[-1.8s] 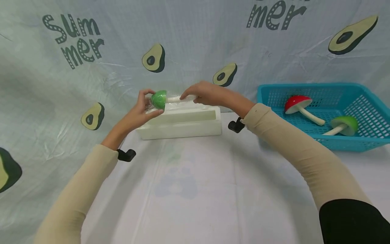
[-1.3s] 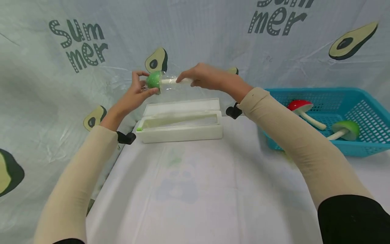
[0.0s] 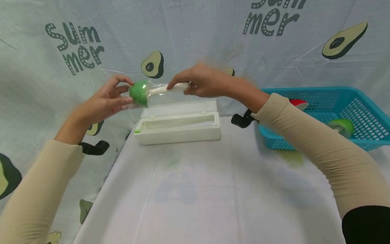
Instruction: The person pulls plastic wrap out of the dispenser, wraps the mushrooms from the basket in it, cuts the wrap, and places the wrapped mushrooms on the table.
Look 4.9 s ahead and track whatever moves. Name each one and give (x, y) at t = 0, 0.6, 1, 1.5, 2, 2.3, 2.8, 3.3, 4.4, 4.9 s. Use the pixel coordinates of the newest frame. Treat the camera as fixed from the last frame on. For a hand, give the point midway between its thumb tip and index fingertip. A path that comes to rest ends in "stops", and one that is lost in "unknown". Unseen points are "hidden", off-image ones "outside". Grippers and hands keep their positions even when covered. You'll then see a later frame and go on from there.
green-capped toy mushroom: (151, 92) (167, 147) (176, 159) (179, 161) (180, 161) (180, 162) (181, 163) (180, 163) (177, 167) (176, 165)
clear plastic wrap sheet: (165, 96) (173, 144) (179, 152) (181, 151) (183, 152) (184, 152) (183, 154) (183, 154) (180, 154) (178, 154)
left hand: (130, 92) (151, 142) (161, 157) (164, 153) (164, 154) (166, 151) (166, 153) (169, 162) (171, 165) (166, 159)
right hand: (174, 92) (187, 148) (194, 160) (195, 162) (198, 161) (196, 162) (194, 163) (196, 167) (189, 166) (183, 169)

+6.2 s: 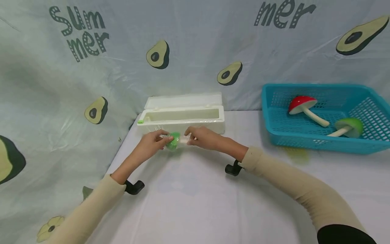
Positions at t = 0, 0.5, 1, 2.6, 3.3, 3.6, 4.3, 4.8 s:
green-capped toy mushroom: (179, 141) (185, 144) (183, 146) stops
clear plastic wrap sheet: (181, 138) (190, 139) (187, 141) (184, 143) (204, 140) stops
left hand: (169, 137) (172, 139) (171, 142) (142, 123) (143, 120) (143, 120) (140, 123) (143, 121)
right hand: (184, 143) (208, 147) (200, 151) (202, 151) (189, 142) (153, 126) (137, 124) (144, 120)

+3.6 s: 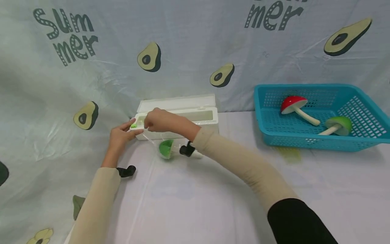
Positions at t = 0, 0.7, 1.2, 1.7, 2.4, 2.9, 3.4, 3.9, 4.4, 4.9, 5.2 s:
clear plastic wrap sheet: (175, 142) (175, 142) (175, 142) (175, 142) (175, 142) (175, 142) (163, 139) (167, 146) (177, 142) (181, 140) (180, 141)
green slide cutter of the wrap dispenser: (133, 125) hidden hidden (194, 121) (213, 120) stops
left hand: (135, 124) (133, 127) (136, 125) (136, 125) (134, 128) (141, 133) (155, 143) (163, 162) (166, 156) (166, 143) (170, 141)
right hand: (145, 129) (130, 128) (136, 123) (192, 120) (211, 122) (179, 140) (165, 148) (166, 149) (175, 128) (184, 128) (184, 133)

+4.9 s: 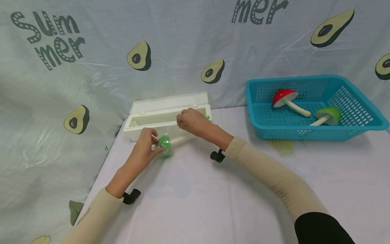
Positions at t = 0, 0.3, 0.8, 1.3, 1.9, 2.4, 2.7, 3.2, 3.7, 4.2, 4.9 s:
green-capped toy mushroom: (171, 144) (171, 143) (173, 143) (172, 145) (178, 144) (175, 144) (176, 144) (177, 144) (179, 143) stops
clear plastic wrap sheet: (174, 139) (172, 139) (174, 139) (172, 143) (181, 144) (178, 143) (180, 142) (181, 143) stops
left hand: (160, 143) (164, 141) (166, 141) (168, 144) (171, 139) (169, 143) (171, 140) (173, 141) (176, 142) stops
right hand: (177, 127) (177, 132) (171, 130) (179, 146) (180, 148) (188, 138) (184, 136) (183, 147) (184, 138) (185, 148) (185, 143)

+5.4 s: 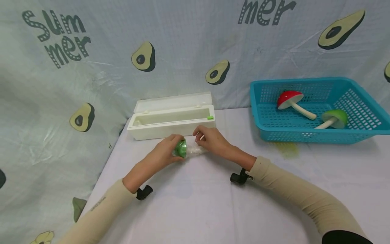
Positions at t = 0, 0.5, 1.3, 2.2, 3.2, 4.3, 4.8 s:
green-capped toy mushroom: (187, 148) (186, 146) (189, 149) (190, 151) (215, 119) (225, 104) (229, 107)
clear plastic wrap sheet: (190, 147) (188, 146) (192, 149) (193, 151) (218, 123) (224, 108) (229, 110)
left hand: (182, 151) (182, 145) (175, 144) (179, 149) (208, 113) (223, 91) (228, 95)
right hand: (192, 139) (187, 143) (203, 147) (202, 147) (223, 134) (223, 117) (225, 117)

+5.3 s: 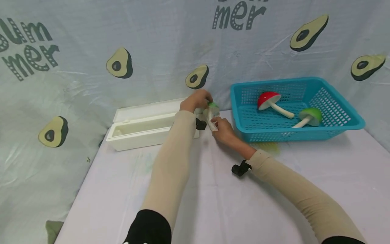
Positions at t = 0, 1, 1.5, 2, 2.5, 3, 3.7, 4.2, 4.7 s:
green-capped toy mushroom: (212, 114) (204, 107) stops
clear plastic wrap sheet: hidden hidden (159, 127) (159, 127) (159, 123) (154, 122) (146, 115) (141, 107) (135, 100)
left hand: (208, 105) (167, 115) (137, 133) (134, 133) (136, 126) (122, 131) (108, 118) (97, 107) (82, 95)
right hand: (210, 125) (189, 123) (179, 124) (179, 124) (178, 118) (180, 119) (175, 104) (171, 91) (165, 77)

